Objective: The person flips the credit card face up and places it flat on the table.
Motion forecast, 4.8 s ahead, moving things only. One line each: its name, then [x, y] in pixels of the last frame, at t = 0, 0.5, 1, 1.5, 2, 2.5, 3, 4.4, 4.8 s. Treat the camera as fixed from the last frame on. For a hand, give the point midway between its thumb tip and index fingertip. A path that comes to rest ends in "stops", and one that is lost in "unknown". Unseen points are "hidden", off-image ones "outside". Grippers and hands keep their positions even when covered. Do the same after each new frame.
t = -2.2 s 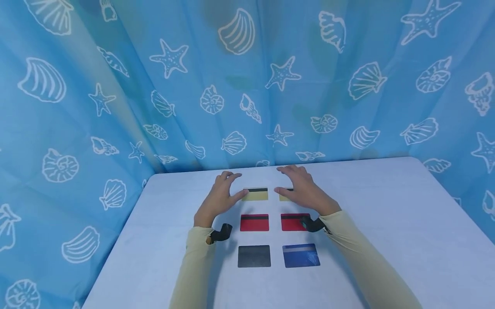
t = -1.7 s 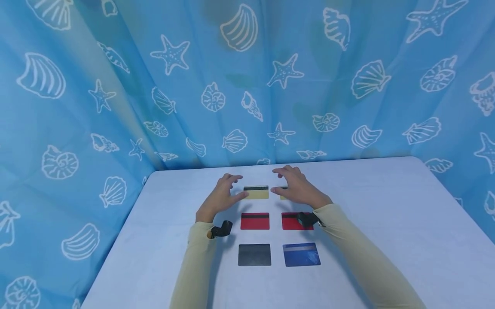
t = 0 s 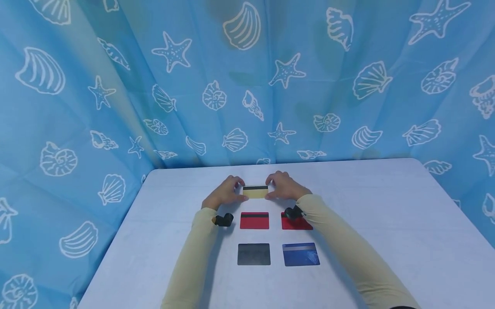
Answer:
left hand: [250, 190] [250, 190] [251, 190] [250, 190] [251, 190] [252, 188] [258, 187] [266, 187] [267, 186]

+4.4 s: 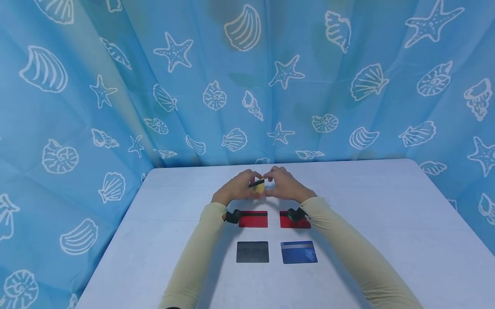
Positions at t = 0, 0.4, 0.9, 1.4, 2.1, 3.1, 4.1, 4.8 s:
left hand: [265, 186] [266, 185] [266, 184] [266, 183] [266, 182] [264, 182] [255, 184] [250, 187]

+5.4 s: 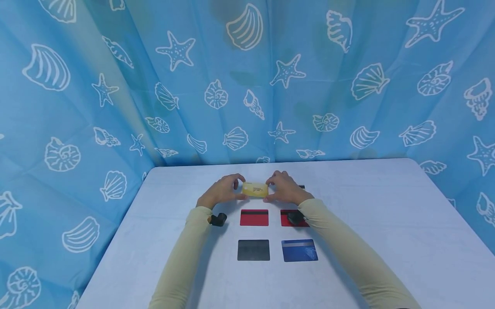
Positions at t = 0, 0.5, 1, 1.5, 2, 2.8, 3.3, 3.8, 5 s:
left hand: [250, 189] [250, 191] [250, 191] [250, 192] [250, 192] [250, 192] [250, 192] [250, 192] [266, 182]
right hand: [268, 191] [268, 191] [268, 191] [268, 191] [267, 191] [267, 191] [268, 191] [268, 190] [292, 177]

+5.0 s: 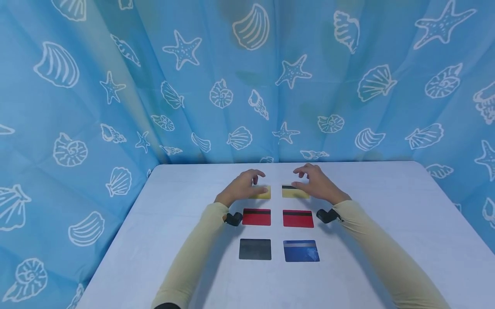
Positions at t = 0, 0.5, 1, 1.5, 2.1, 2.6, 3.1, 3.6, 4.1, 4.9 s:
left hand: [269, 182] [278, 184] [282, 187] [284, 189] [286, 190] stops
right hand: [295, 178] [301, 181] [305, 187] [306, 190] stops

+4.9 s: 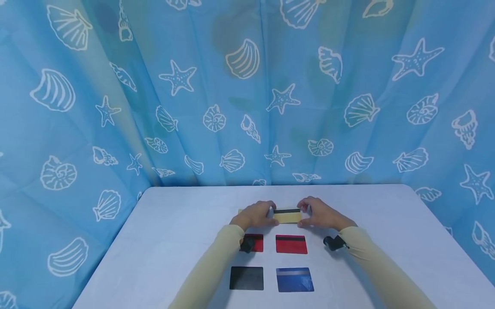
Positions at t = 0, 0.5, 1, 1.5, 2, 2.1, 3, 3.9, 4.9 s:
gold credit card: [287, 216] [288, 215] [289, 214] [289, 213] [290, 211] [290, 211] [289, 210] [286, 208] [288, 205]
left hand: [280, 214] [285, 211] [288, 210] [291, 210] [294, 209] [295, 209] [295, 208] [293, 205] [291, 202]
right hand: [298, 214] [298, 212] [299, 211] [298, 210] [296, 209] [295, 208] [295, 210] [292, 215] [288, 215]

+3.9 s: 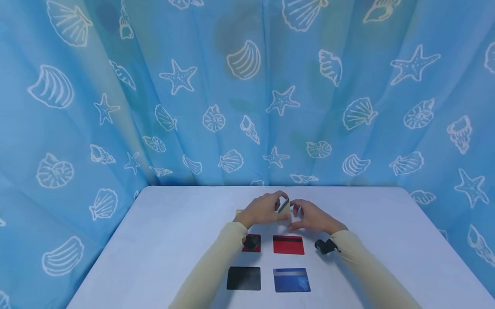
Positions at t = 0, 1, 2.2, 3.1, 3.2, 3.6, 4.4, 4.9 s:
left hand: [291, 206] [289, 203] [279, 204] [277, 208] [277, 209] stops

